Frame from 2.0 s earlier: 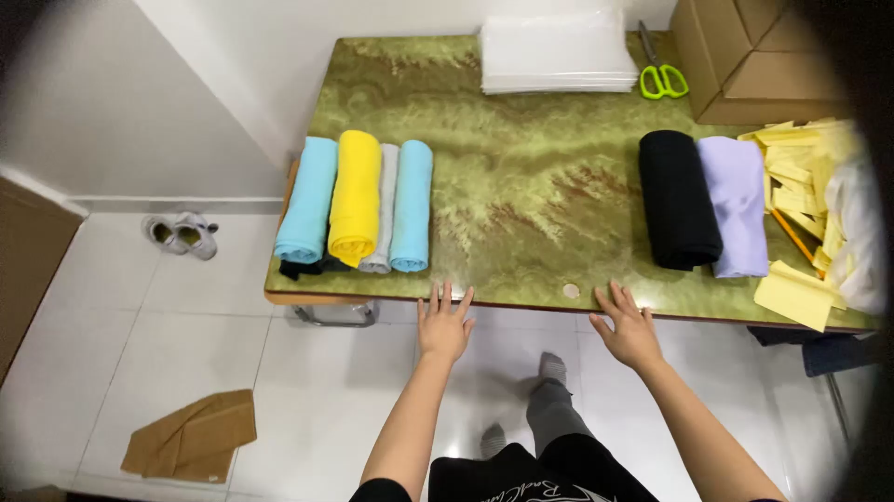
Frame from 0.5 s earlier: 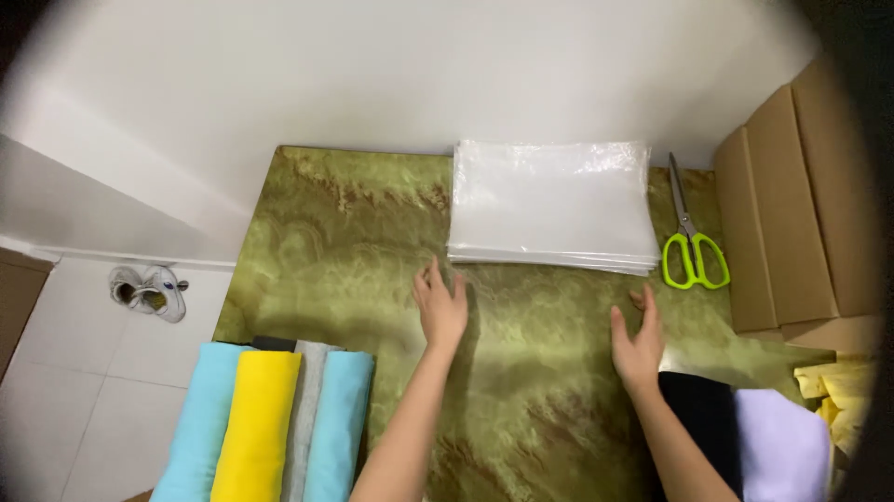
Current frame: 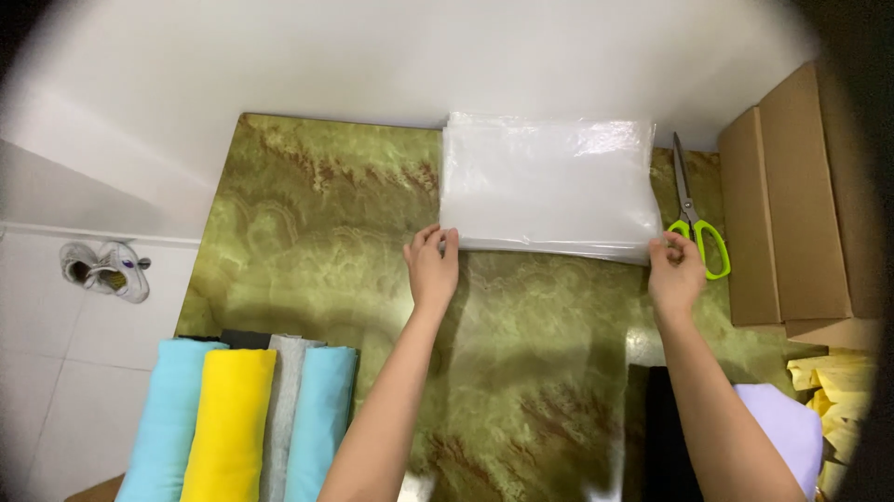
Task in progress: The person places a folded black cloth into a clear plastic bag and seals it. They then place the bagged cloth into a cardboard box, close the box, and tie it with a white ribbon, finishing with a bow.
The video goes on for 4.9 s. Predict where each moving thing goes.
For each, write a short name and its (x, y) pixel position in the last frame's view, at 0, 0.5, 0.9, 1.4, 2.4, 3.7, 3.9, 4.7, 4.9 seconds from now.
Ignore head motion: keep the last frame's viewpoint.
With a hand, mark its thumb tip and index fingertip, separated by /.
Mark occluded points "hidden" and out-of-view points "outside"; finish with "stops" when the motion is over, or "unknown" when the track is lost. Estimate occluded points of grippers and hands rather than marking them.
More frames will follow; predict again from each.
clear plastic zip bag: (549, 185) (570, 216) (581, 258) (517, 353) (498, 396) (496, 420) (502, 427) outside outside
left hand: (455, 234)/(451, 239) (442, 230)/(452, 221) (390, 190)/(414, 176) (397, 431)/(375, 405) outside outside outside outside outside
right hand: (655, 241)/(664, 237) (710, 238)/(720, 241) (805, 215)/(802, 210) (602, 339)/(630, 305) (427, 500)/outside outside outside (472, 459)/(491, 425) (484, 458)/(514, 417)

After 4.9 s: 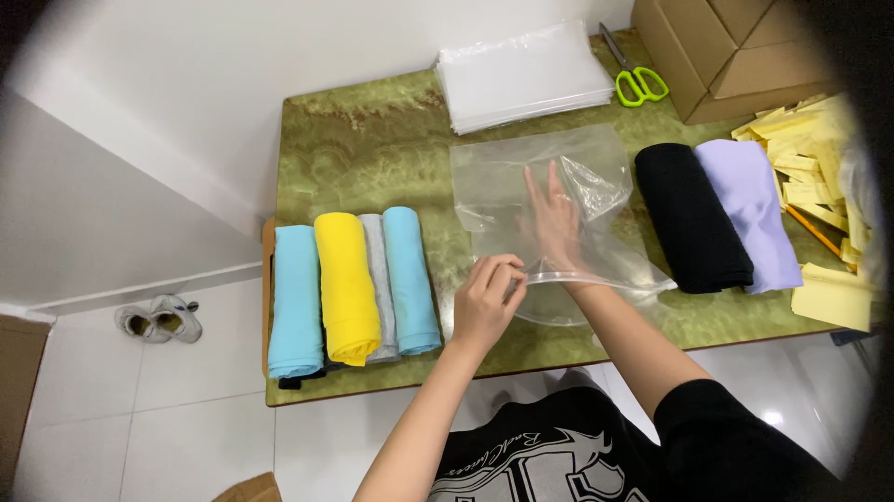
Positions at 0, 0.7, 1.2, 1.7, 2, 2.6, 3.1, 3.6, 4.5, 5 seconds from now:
clear plastic zip bag: (552, 220) (572, 204) (561, 203) (536, 228) (537, 233) (568, 208) (561, 210) (561, 215) stops
rolled black cloth: (691, 218) (685, 214) (667, 222) (659, 239) (711, 230) (660, 328) (644, 344) (630, 332) (571, 227) (569, 228)
left hand: (520, 277)/(517, 280) (569, 287)/(593, 297) (545, 300)/(556, 292) (518, 331)/(527, 326) (517, 313)/(530, 309) (600, 283)/(614, 225) (557, 273)/(595, 227) (537, 302)/(572, 266) (545, 319)/(582, 305) (524, 299)/(494, 290)
right hand: (528, 208)/(539, 169) (712, 221)/(721, 213) (655, 225)/(706, 216) (644, 247)/(694, 234) (688, 239)/(730, 240) (647, 355)/(698, 318) (648, 394)/(659, 345) (625, 323)/(660, 309) (565, 238)/(594, 216) (565, 306)/(553, 281)

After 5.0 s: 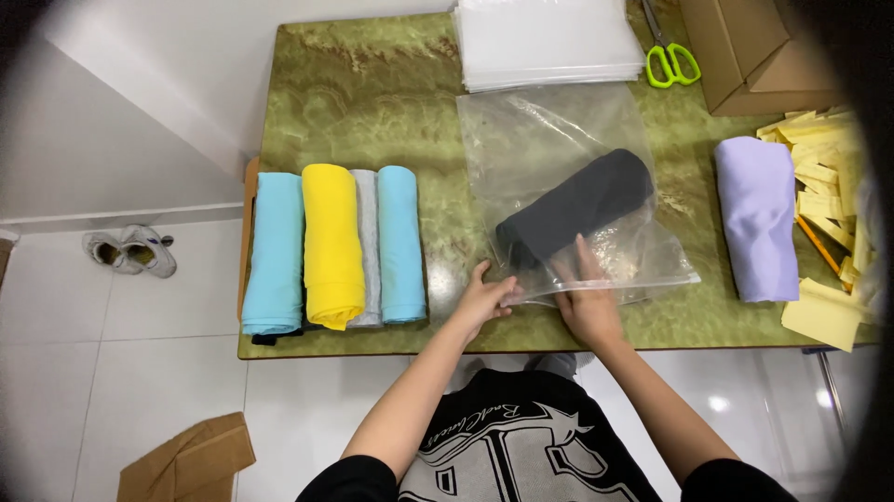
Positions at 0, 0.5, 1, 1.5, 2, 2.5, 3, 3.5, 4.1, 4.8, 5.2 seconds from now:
clear plastic zip bag: (566, 195) (565, 193) (564, 186) (568, 162) (571, 153) (566, 189) (554, 199) stops
rolled black cloth: (574, 208) (576, 217) (567, 192) (548, 114) (543, 90) (546, 104) (546, 104) (549, 102) (549, 114) stops
left hand: (517, 277)/(487, 263) (513, 280)/(493, 268) (506, 281)/(481, 249) (509, 287)/(503, 246) (503, 296)/(504, 268) (491, 251)/(488, 262) (465, 249)/(439, 233) (518, 154)/(503, 118) (522, 178)/(516, 144) (498, 199)/(472, 172) (496, 255)/(477, 224)
right hand: (558, 288)/(550, 262) (561, 273)/(556, 227) (522, 227)/(539, 194) (507, 143)/(523, 112) (512, 135)/(520, 86) (602, 256)/(646, 222) (586, 337)/(583, 331) (578, 140)/(585, 108) (539, 180)/(543, 146) (580, 191)/(594, 169) (541, 266)/(546, 236)

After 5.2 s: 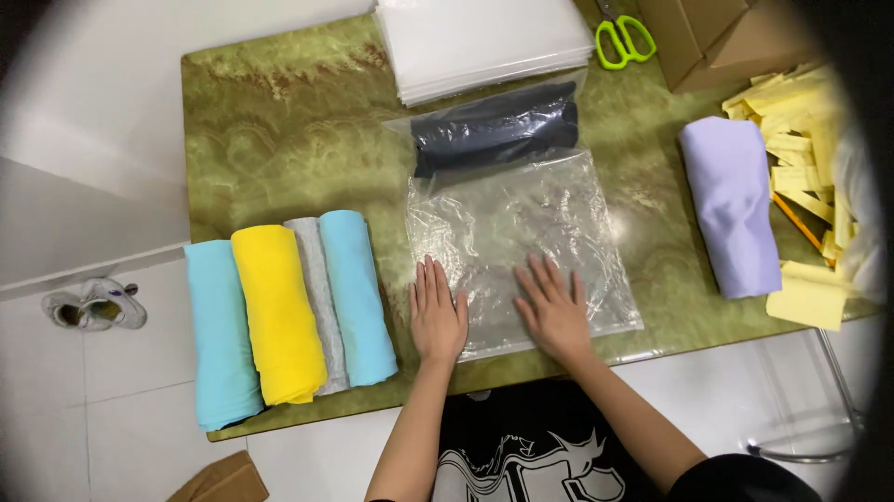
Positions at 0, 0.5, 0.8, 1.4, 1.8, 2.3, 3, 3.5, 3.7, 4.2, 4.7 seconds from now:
clear plastic zip bag: (514, 220) (509, 227) (506, 230) (506, 229) (505, 231) (503, 228) (512, 213) (513, 224) (513, 224) (510, 197) (492, 78)
rolled black cloth: (494, 130) (494, 130) (494, 130) (494, 130) (494, 130) (494, 130) (494, 130) (494, 130) (494, 130) (496, 117) (491, 84)
left hand: (463, 294)/(437, 263) (530, 330)/(536, 313) (592, 320)/(597, 279) (592, 252)/(583, 264) (571, 264)/(564, 277) (570, 237)/(573, 248) (439, 344)/(429, 352) (414, 282)/(413, 271) (415, 258)/(401, 246) (412, 203)/(418, 208) (367, 56)/(380, 68)
right hand: (513, 300)/(513, 267) (626, 313)/(632, 302) (638, 289)/(612, 284) (592, 250)/(585, 253) (575, 254)/(572, 261) (576, 221)/(573, 233) (652, 201)/(645, 213) (639, 223)/(641, 220) (626, 213)/(632, 206) (602, 165)/(598, 180) (616, 22)/(612, 39)

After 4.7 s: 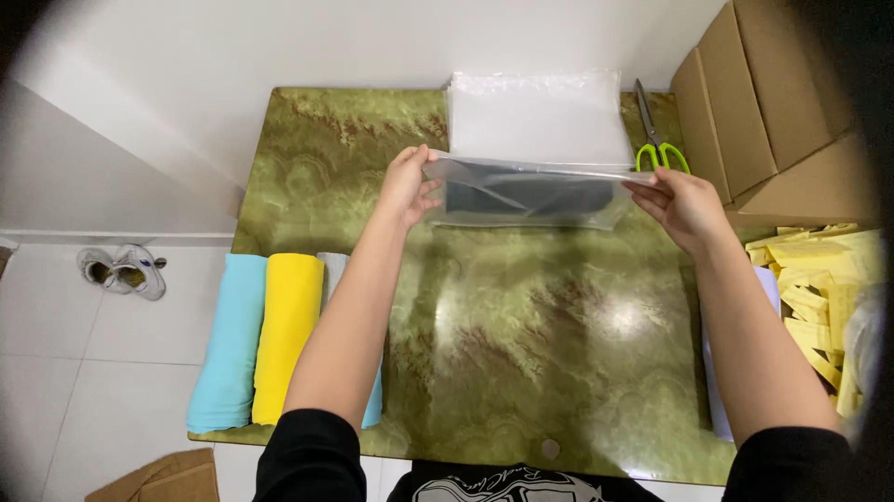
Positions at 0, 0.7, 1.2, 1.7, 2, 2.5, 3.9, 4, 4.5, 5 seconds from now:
clear plastic zip bag: (531, 191) (524, 329) (526, 352) (528, 355) (545, 379) (561, 377) stops
rolled black cloth: (529, 192) (528, 306) (529, 329) (532, 332) (552, 354) (566, 359) stops
left hand: (426, 145)/(434, 156) (434, 376)/(423, 386) (431, 407)/(415, 399) (429, 403)/(424, 379) (436, 430)/(436, 391) (551, 326)/(563, 303) unknown
right hand: (654, 166)/(648, 179) (612, 401)/(620, 399) (615, 425)/(622, 432) (615, 430)/(624, 430) (635, 466)/(642, 469) (698, 362)/(729, 335) unknown

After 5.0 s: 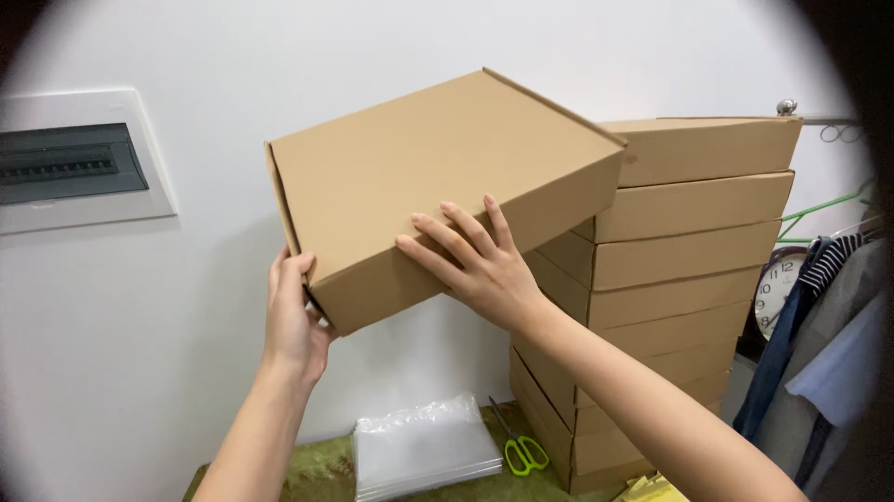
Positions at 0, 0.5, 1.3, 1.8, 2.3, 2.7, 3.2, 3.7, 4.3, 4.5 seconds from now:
brown cardboard box: (440, 195) (421, 414) outside (433, 459) (428, 462) (423, 470) (426, 476) (424, 489) stops
left hand: (310, 248)/(294, 242) (283, 443)/(285, 438) outside (311, 489)/(324, 495) outside outside outside outside outside outside
right hand: (440, 259)/(403, 238) (477, 483)/(433, 439) outside (436, 424)/(427, 430) (449, 335)/(431, 331) (444, 392)/(426, 354) (505, 469)/(505, 444) outside outside outside

